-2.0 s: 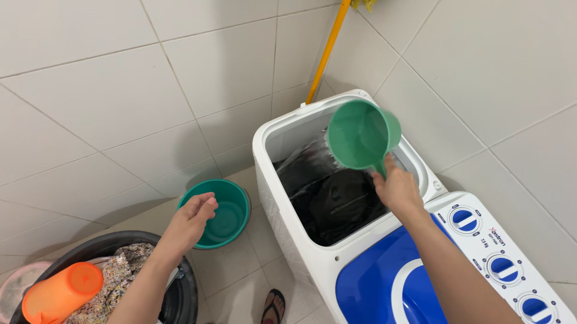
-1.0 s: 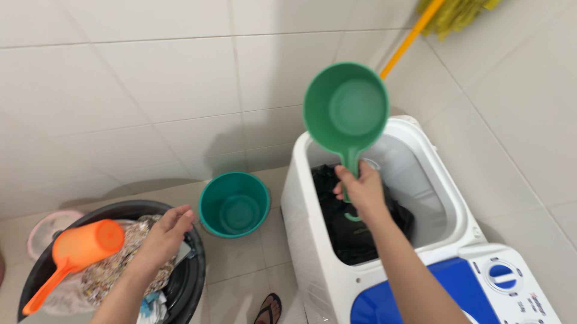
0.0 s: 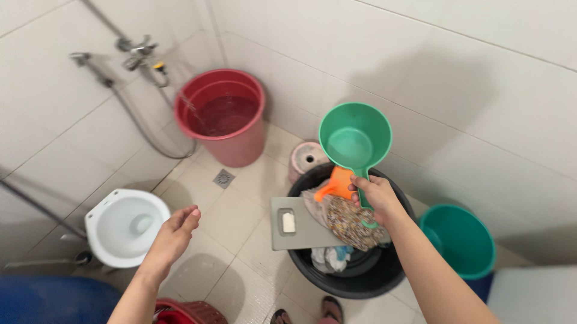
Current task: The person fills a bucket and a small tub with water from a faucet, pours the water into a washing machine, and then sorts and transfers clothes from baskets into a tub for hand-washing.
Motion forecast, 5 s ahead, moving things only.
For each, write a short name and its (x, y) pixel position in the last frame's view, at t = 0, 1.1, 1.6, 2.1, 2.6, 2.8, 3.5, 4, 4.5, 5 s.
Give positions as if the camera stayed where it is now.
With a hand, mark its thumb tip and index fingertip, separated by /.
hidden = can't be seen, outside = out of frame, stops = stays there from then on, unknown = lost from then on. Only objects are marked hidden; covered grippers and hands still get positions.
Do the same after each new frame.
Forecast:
green plastic water dipper: (355, 140) (236, 103) (251, 115) (239, 131) (223, 97) (233, 96) (333, 174) (435, 266) outside outside
left hand: (197, 212)/(197, 209) (164, 134)/(163, 139) (192, 145)/(192, 149) (203, 153)/(203, 154) (196, 117)/(197, 118) (202, 104)/(206, 106) (284, 142)/(290, 140) (354, 189)/(355, 186) (439, 197)/(433, 191) (515, 191)/(500, 185)
right hand: (353, 178)/(352, 183) (247, 121)/(248, 124) (263, 135)/(263, 119) (241, 140)/(248, 145) (226, 113)/(228, 120) (235, 115)/(236, 122) (319, 201)/(315, 207) (417, 296)/(409, 294) outside outside

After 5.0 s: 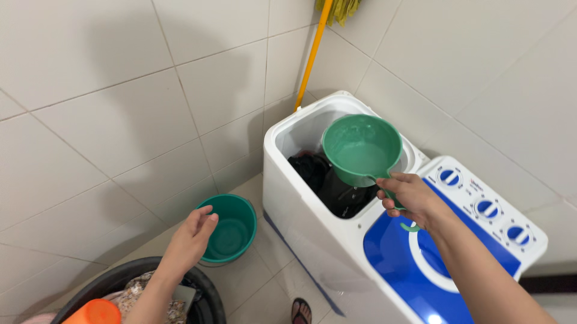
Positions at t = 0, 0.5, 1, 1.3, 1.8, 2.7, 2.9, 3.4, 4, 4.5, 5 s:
green plastic water dipper: (362, 151) (359, 134) (346, 128) (361, 120) (366, 142) (313, 137) (312, 138) (298, 136) (244, 148) (189, 184) (213, 173)
blue and white washing machine dial: (488, 209) (488, 209) (488, 209) (488, 209) (488, 209) (484, 212) (478, 207) (477, 197) (499, 197) stops
left hand: (213, 216)/(209, 210) (251, 205)/(241, 202) (269, 195)/(257, 195) (287, 191)/(273, 188) (383, 166)/(393, 189) (318, 167)/(319, 177) (317, 167)/(317, 177) (305, 164)/(305, 173) (257, 174)/(264, 189) (213, 209)/(222, 218) (230, 198)/(239, 212)
right hand: (381, 182)/(376, 184) (373, 159)/(374, 155) (377, 157)/(373, 133) (404, 157)/(394, 134) (397, 176)/(385, 188) (479, 221)/(491, 219) (472, 207)/(482, 222) (474, 200)/(461, 212) (415, 171)/(405, 179) (395, 174)/(388, 182) (397, 172)/(390, 176)

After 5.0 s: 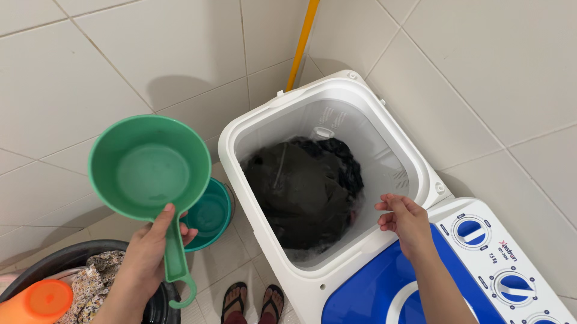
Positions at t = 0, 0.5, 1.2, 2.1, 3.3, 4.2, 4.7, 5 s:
green plastic water dipper: (151, 171) (135, 201) (91, 287) (16, 297) (87, 239) outside (48, 277) (63, 259)
orange plastic water dipper: (38, 303) (38, 303) (38, 303) (38, 303) (64, 266) outside stops
left hand: (168, 206)/(181, 220) (167, 234)/(184, 236) outside outside outside outside outside (52, 300)/(53, 292)
right hand: (391, 197)/(382, 198) (306, 184)/(298, 187) (132, 314)/(128, 314) (44, 320)/(59, 323) (86, 291)/(95, 290) outside outside/(46, 317) (46, 301)/(62, 297)

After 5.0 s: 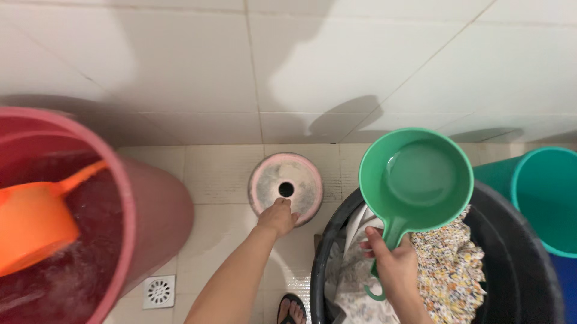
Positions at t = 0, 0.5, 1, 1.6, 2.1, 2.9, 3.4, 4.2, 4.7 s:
green plastic water dipper: (416, 182) (436, 183) (493, 254) outside outside outside outside outside (337, 279)
round pink plastic stool: (286, 189) (275, 195) (235, 215) (473, 312) outside outside outside outside outside
left hand: (296, 215)/(287, 203) (290, 218)/(276, 209) (263, 217)/(240, 222) outside/(411, 288) outside outside outside outside outside
right hand: (371, 230)/(375, 231) (388, 233)/(390, 233) (434, 299)/(425, 300) outside outside outside outside outside outside

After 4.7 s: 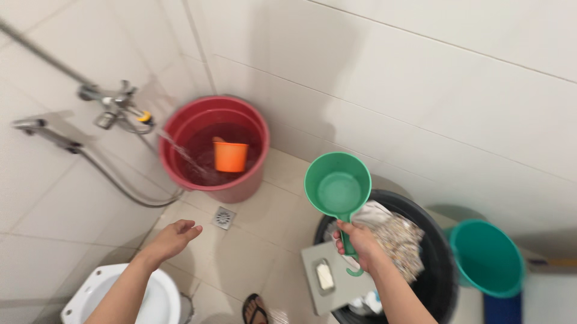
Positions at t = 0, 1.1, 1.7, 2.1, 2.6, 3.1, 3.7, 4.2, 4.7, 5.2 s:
green plastic water dipper: (338, 186) (227, 164) (219, 164) (238, 156) (343, 214) (411, 270) (475, 276) (441, 221) (290, 162) (252, 167)
left hand: (198, 227)/(190, 224) (183, 218)/(179, 224) (188, 222)/(183, 225) (194, 230)/(189, 227) (251, 226)/(245, 220) (294, 235)/(285, 228) (314, 237)/(303, 230) (272, 221)/(262, 217) (195, 199)/(191, 200) (178, 199)/(175, 202)
right hand: (340, 222)/(338, 229) (252, 180)/(243, 164) (233, 176)/(238, 181) (254, 179)/(256, 186) (350, 242)/(350, 248) (411, 293)/(413, 299) (453, 304)/(480, 301) (428, 250)/(437, 247) (297, 194)/(299, 185) (265, 182)/(263, 169)

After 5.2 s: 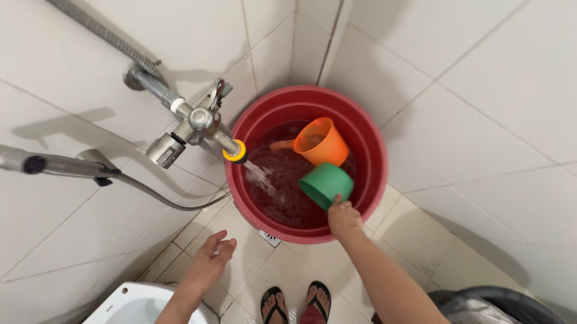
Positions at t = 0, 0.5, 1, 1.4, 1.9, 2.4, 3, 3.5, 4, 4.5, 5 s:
green plastic water dipper: (326, 186) (299, 182) (333, 183) (435, 270) outside outside outside (393, 209) (306, 176) (293, 180) (309, 178)
left hand: (231, 239)/(223, 232) (244, 234)/(234, 230) (268, 240)/(259, 227) (342, 256)/(328, 235) (397, 295)/(377, 268) (405, 311)/(382, 282) (366, 283)/(345, 259) (265, 243)/(253, 231) (245, 233)/(238, 227) (246, 229)/(240, 225) (261, 238)/(255, 228)
right hand: (340, 215)/(341, 194) (311, 205)/(314, 202) (346, 230)/(345, 216) outside/(434, 312) outside outside outside (398, 262)/(408, 238) (333, 210)/(326, 183) (306, 204)/(311, 197) (329, 222)/(325, 217)

